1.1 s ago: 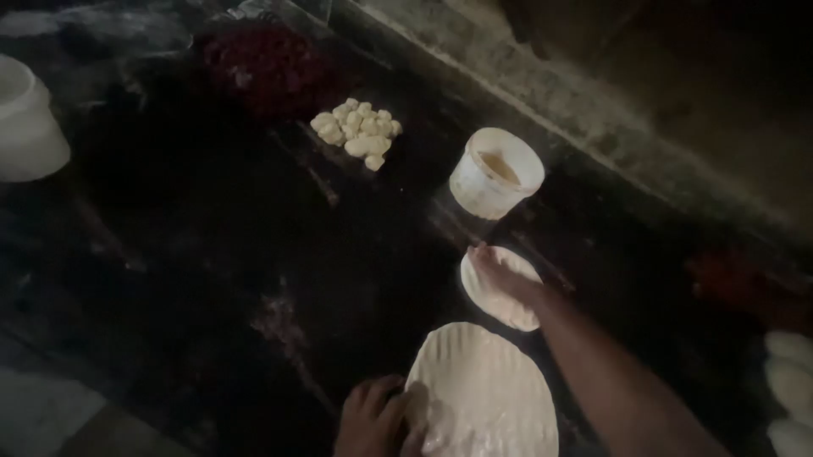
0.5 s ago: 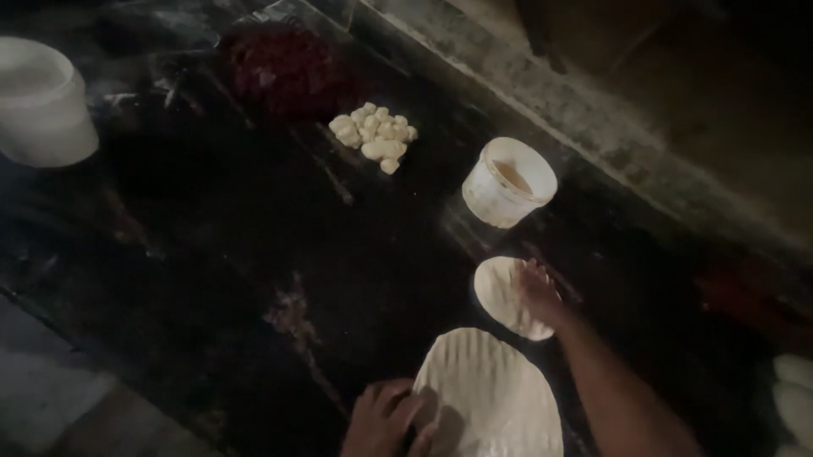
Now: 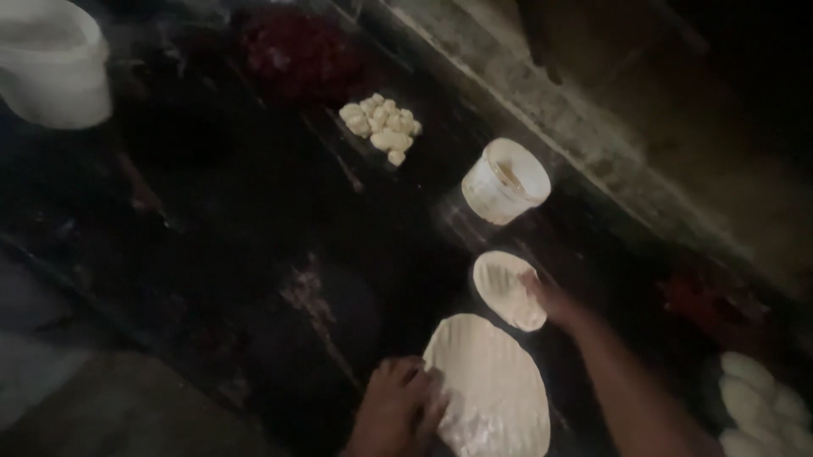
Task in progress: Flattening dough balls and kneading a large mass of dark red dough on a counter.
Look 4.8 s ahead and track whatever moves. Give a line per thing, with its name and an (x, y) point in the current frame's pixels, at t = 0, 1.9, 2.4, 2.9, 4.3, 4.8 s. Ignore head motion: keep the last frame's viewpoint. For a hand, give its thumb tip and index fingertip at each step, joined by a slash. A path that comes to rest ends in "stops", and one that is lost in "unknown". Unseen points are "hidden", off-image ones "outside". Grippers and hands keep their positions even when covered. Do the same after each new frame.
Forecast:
small flattened dough round: (509, 291) (503, 305) (502, 290) (502, 303) (517, 317) (503, 308)
right hand: (527, 275)/(513, 281) (499, 262)/(490, 258) (512, 268)/(520, 257) (534, 309)/(543, 305) (459, 322)/(468, 298) (477, 271)/(479, 257)

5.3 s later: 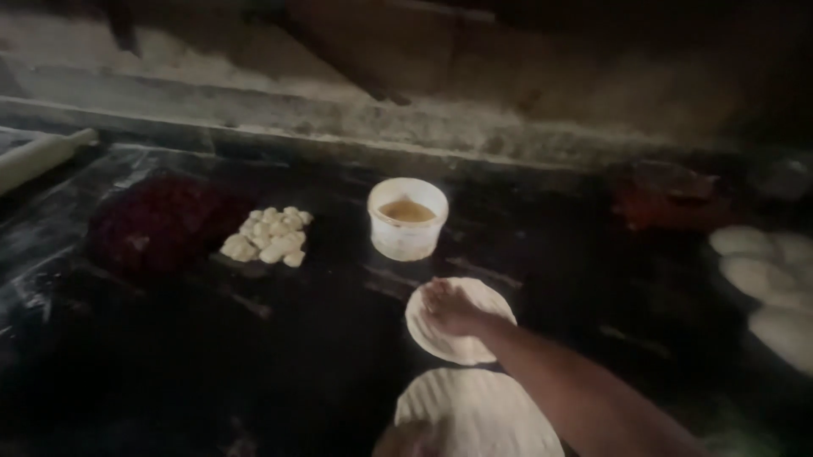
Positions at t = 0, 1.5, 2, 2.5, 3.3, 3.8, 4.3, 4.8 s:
small flattened dough round: (460, 320) (477, 321) (467, 318) (463, 338) (469, 319) (471, 345) (465, 328) (460, 343)
right hand: (421, 314)/(428, 289) (476, 307)/(473, 277) (479, 303)/(476, 273) (496, 357)/(486, 329) (465, 395)/(457, 359) (426, 362)/(425, 344) (406, 327)/(399, 327) (418, 319)/(416, 299)

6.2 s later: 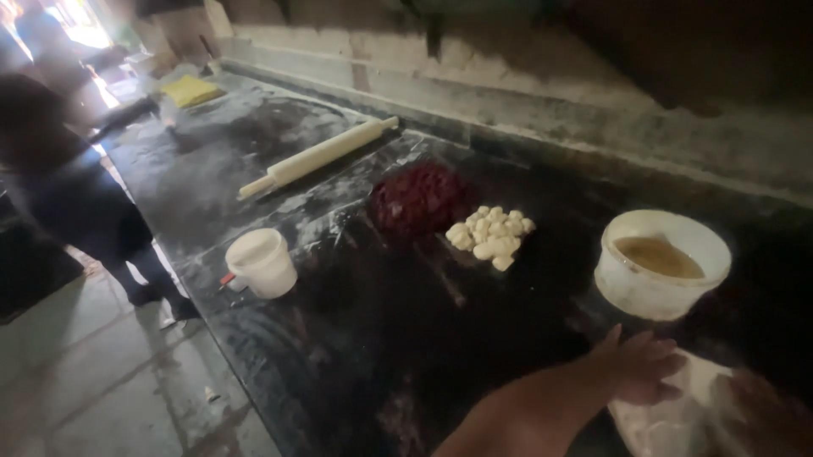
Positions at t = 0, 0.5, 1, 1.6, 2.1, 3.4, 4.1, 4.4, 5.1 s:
small flattened dough round: (692, 409) (682, 401) (686, 407) (680, 415) (681, 423) (670, 395) (671, 413) (680, 418) (695, 415)
left hand: (678, 401)/(682, 368) (632, 401)/(632, 352) (644, 428)/(638, 385) outside (575, 405)/(574, 381) (541, 386)/(535, 356) (550, 397)/(542, 370) (576, 391)/(574, 369) (679, 370)/(687, 338)
right hand: (615, 334)/(613, 310) (754, 447)/(762, 404) outside/(739, 456) outside (602, 450)/(608, 425) (619, 343)/(621, 327) (655, 348)/(667, 331) (679, 365)/(693, 345) (713, 378)/(721, 345)

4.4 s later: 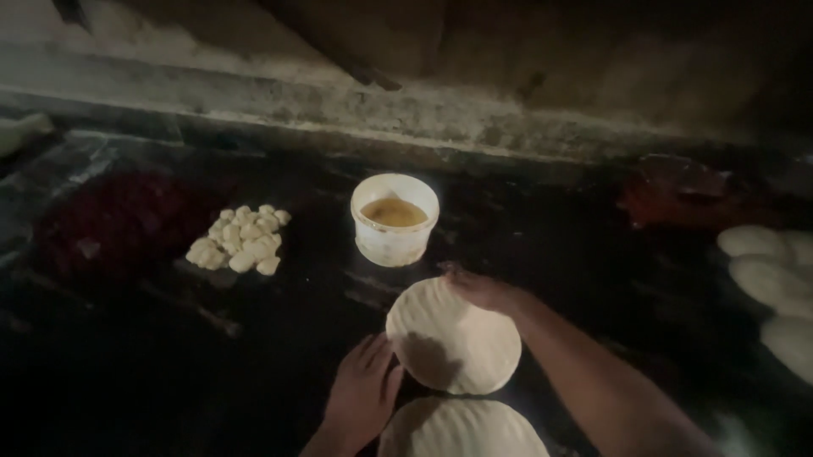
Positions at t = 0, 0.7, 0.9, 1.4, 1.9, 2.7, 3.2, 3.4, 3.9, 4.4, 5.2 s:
small flattened dough round: (453, 335) (474, 322) (479, 320) (491, 331) (466, 362) (441, 386) (435, 367) (438, 354) (435, 349) (428, 344) (441, 340)
left hand: (392, 364)/(382, 342) (448, 303)/(445, 275) (452, 294)/(451, 268) (436, 336)/(430, 301) (430, 399)/(429, 361) (448, 423)/(437, 386) (373, 380)/(360, 353) (372, 378)/(360, 352) (371, 378)/(357, 353) (371, 380)/(360, 357) (371, 375)/(363, 357)
right hand: (444, 297)/(446, 276) (467, 298)/(463, 271) (463, 306)/(456, 278) (479, 323)/(468, 295) (486, 369)/(480, 333) (458, 429)/(444, 387) (411, 374)/(408, 354) (406, 363)/(405, 342) (413, 295)/(416, 294) (386, 315)/(389, 285) (447, 293)/(457, 267)

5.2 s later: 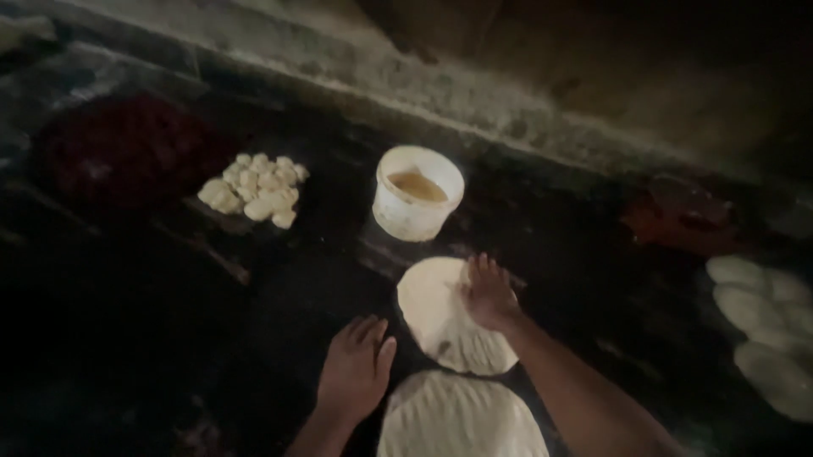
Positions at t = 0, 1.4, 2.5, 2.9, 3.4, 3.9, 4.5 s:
small flattened dough round: (459, 315) (475, 318) (466, 311) (453, 304) (448, 304) (459, 307) (463, 333)
left hand: (389, 340)/(379, 323) (382, 332)/(376, 318) (384, 329)/(376, 315) (383, 326)/(375, 313) (385, 325)/(375, 312) (391, 323)/(381, 313) (394, 331)/(389, 324)
right hand: (457, 275)/(469, 252) (407, 346)/(407, 310) (408, 261)/(411, 245) (440, 268)/(450, 247) (491, 253)/(486, 247) (491, 286)/(485, 279) (454, 342)/(446, 335)

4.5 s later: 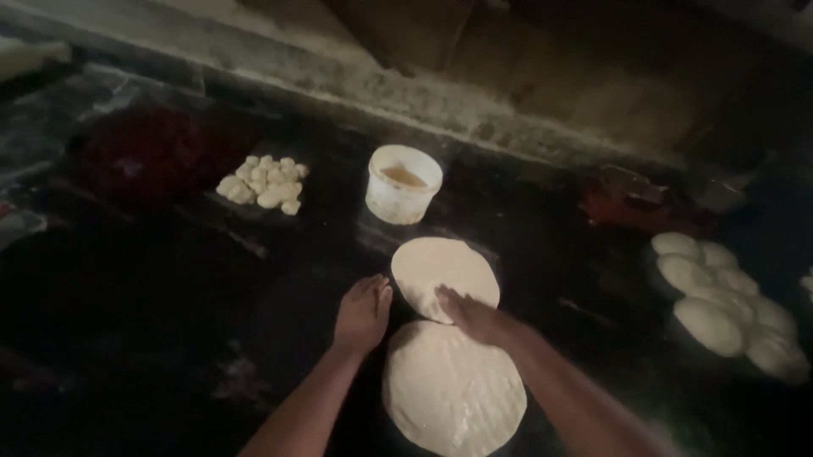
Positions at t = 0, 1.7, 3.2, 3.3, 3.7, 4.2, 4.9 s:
white dough ball: (709, 326) (709, 326) (627, 248) (573, 300) (584, 301) (546, 290) (557, 287)
right hand: (439, 300)/(433, 300) (696, 405)/(702, 385) (640, 266)/(626, 254) (563, 314)/(549, 292) (562, 281)/(555, 284) (550, 233)/(537, 254) (574, 240)/(574, 248)

